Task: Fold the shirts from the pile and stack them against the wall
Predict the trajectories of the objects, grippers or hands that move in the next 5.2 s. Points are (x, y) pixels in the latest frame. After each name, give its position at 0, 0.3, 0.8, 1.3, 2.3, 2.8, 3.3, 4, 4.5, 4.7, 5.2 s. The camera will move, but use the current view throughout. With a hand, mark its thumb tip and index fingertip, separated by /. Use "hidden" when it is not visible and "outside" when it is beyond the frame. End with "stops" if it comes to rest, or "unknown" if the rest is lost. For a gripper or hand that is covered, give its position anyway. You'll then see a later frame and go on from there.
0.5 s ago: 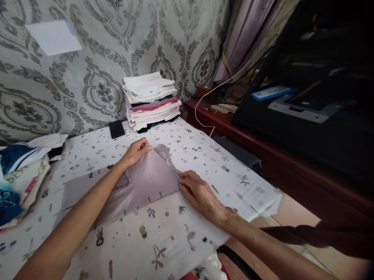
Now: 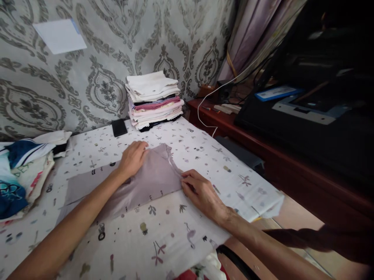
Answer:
mauve printed shirt: (131, 184) (119, 182) (127, 186) (127, 185) (123, 186) (119, 189) (115, 190) (117, 189) (124, 182) (124, 181) (127, 182)
left hand: (149, 152)/(150, 150) (168, 189)/(174, 175) (129, 164)/(128, 163) (129, 165)/(127, 167) (106, 195)/(99, 200) (66, 212)/(76, 204) (60, 217)/(67, 210) (64, 202)/(67, 198) (54, 196)/(62, 193) (75, 206)/(86, 202) (91, 194)/(100, 186)
right hand: (184, 182)/(181, 189) (183, 180)/(184, 190) (182, 178)/(177, 172) (185, 179)/(177, 174) (154, 175)/(147, 169) (146, 184)/(142, 170) (129, 192)/(122, 177) (126, 200)/(117, 186) (87, 202)/(82, 197) (81, 191)/(78, 184) (78, 200)/(74, 189)

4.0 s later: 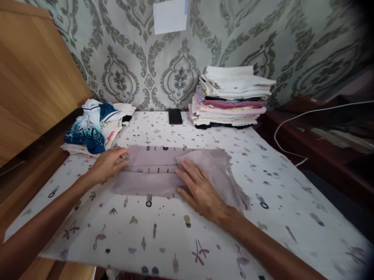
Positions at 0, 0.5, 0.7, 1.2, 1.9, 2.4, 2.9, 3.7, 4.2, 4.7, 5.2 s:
mauve printed shirt: (171, 173) (177, 169) (180, 169) (179, 170) (177, 170) (173, 173) stops
left hand: (129, 162)/(129, 159) (125, 154)/(128, 154) (139, 170)/(143, 170) (146, 165)/(151, 162) (132, 156)/(136, 155) (144, 160)/(146, 157) (149, 161)/(142, 145) (137, 173)/(129, 175) (140, 170)/(141, 164) (149, 185)/(154, 165) (141, 176)/(145, 160)
right hand: (178, 186)/(172, 170) (144, 171)/(139, 164) (144, 159)/(140, 153) (139, 166)/(136, 155) (144, 161)/(135, 153) (183, 160)/(178, 151) (177, 158)/(177, 149) (193, 160)/(190, 151) (182, 170)/(178, 158) (184, 171)/(184, 156) (202, 164)/(201, 154)

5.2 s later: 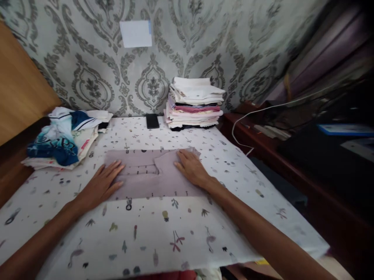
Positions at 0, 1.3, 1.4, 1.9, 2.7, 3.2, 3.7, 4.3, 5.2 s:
mauve printed shirt: (152, 173) (155, 172) (154, 171) (157, 173) (158, 173) (179, 179) (187, 172) (186, 166) (191, 165)
left hand: (121, 181)/(125, 165) (114, 155)/(107, 158) (116, 156)/(105, 161) (115, 160)/(109, 161) (118, 151)/(117, 153) (190, 154)/(188, 150) (183, 165)/(188, 157) (199, 189)/(196, 180) (205, 175)/(203, 175)
right hand: (177, 162)/(177, 153) (136, 180)/(136, 166) (129, 184)/(130, 169) (141, 161)/(136, 152) (152, 152)/(143, 146) (202, 149)/(192, 151) (193, 160)/(190, 145) (200, 158)/(201, 150) (203, 153)/(198, 144)

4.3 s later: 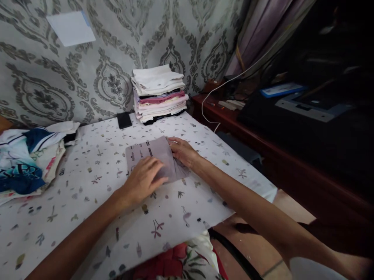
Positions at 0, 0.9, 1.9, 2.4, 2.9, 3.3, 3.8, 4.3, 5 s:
left hand: (167, 176)/(165, 168) (168, 162)/(170, 162) (142, 180)/(142, 184) (140, 180)/(140, 184) (150, 177)/(150, 181) (173, 174)/(172, 180) (176, 175)/(178, 162) (180, 187)/(180, 167) (132, 159)/(127, 151)
right hand: (167, 146)/(168, 139) (171, 141)/(165, 134) (179, 174)/(175, 177) (178, 162)/(174, 162) (187, 160)/(182, 159) (177, 157)/(181, 161) (180, 156)/(175, 151) (156, 144)/(156, 138) (158, 145)/(156, 141)

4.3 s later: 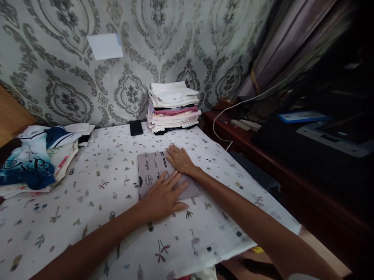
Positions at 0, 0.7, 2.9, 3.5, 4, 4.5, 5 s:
mauve printed shirt: (163, 171) (163, 177) (170, 91) stops
blue and white spider shirt: (32, 156) (32, 156) (32, 156) (32, 156) (18, 151) (34, 153) (115, 196)
left hand: (189, 207)/(190, 183) (141, 168)/(136, 159) (161, 90)/(155, 87) (146, 123)/(145, 120) (32, 136)/(28, 130) (113, 170)/(117, 175) (115, 176)/(120, 172)
right hand: (166, 155)/(165, 149) (167, 156)/(165, 152) (183, 85)/(181, 83) (158, 89)/(158, 93) (147, 111)/(146, 113) (128, 140)/(119, 151) (152, 181)/(152, 176)

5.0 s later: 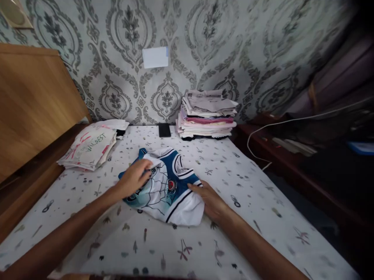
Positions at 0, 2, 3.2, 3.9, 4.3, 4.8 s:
blue and white spider shirt: (164, 187) (191, 176) (182, 196) (181, 195) (181, 194) (178, 192)
right hand: (185, 183)/(182, 178) (247, 209)/(249, 225) (198, 159)/(193, 155) (204, 144)/(203, 145) (221, 171)/(218, 164) outside/(233, 263)

